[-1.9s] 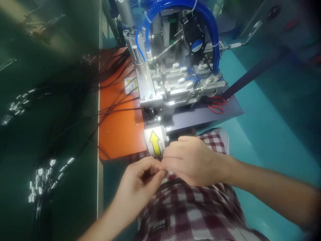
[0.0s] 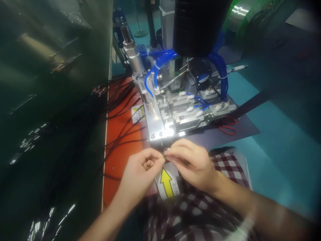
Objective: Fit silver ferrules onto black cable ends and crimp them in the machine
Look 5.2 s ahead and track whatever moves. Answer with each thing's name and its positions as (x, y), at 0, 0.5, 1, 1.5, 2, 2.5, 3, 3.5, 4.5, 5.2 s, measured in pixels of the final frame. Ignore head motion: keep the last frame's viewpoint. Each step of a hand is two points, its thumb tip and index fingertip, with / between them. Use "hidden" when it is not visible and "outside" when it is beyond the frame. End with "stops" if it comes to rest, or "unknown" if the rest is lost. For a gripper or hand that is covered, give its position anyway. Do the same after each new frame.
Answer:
thin black cable: (112, 177) (113, 178) (113, 177) (115, 181) (115, 180) (116, 177) (115, 177) (116, 177) (118, 169) (122, 162)
left hand: (166, 159)/(165, 164) (167, 160)/(165, 164) (165, 157)/(163, 162) (166, 160)/(163, 166) (168, 157)/(165, 164) (169, 158)/(167, 163) (168, 158)/(166, 164) (170, 159)/(168, 165) (166, 156)/(165, 153) (158, 158)/(167, 150)
right hand: (171, 157)/(165, 157) (171, 156)/(170, 161) (169, 158)/(170, 162) (167, 166)/(168, 170) (167, 156)/(167, 157) (172, 151)/(170, 158) (169, 159)/(169, 161) (169, 156)/(170, 160) (172, 148)/(179, 157) (171, 146)/(175, 154)

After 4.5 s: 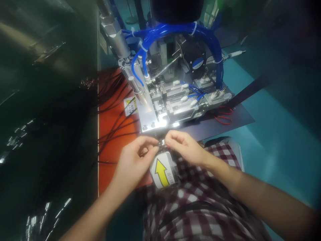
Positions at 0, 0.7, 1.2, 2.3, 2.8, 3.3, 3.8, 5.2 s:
thin black cable: (108, 163) (113, 155) (112, 152) stops
left hand: (159, 147)/(159, 145) (151, 150)/(160, 142) stops

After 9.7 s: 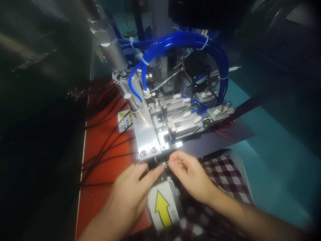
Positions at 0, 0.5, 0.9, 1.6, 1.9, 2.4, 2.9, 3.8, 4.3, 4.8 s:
right hand: (169, 162)/(170, 169) (169, 162)/(170, 169) (170, 162)/(170, 166) (168, 162)/(170, 166) (168, 163)/(171, 168) (169, 162)/(170, 167) (167, 163)/(169, 167) (173, 167)/(166, 163) (171, 166)/(170, 166) (168, 162)/(169, 168)

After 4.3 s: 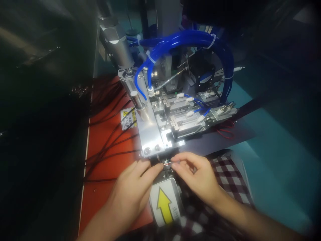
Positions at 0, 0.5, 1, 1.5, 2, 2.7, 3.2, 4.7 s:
right hand: (174, 164)/(172, 164) (171, 161)/(171, 166) (170, 160)/(172, 167) (171, 160)/(171, 164) (170, 161)/(171, 167) (173, 156)/(170, 161) (170, 159)/(170, 165) (170, 159)/(172, 165)

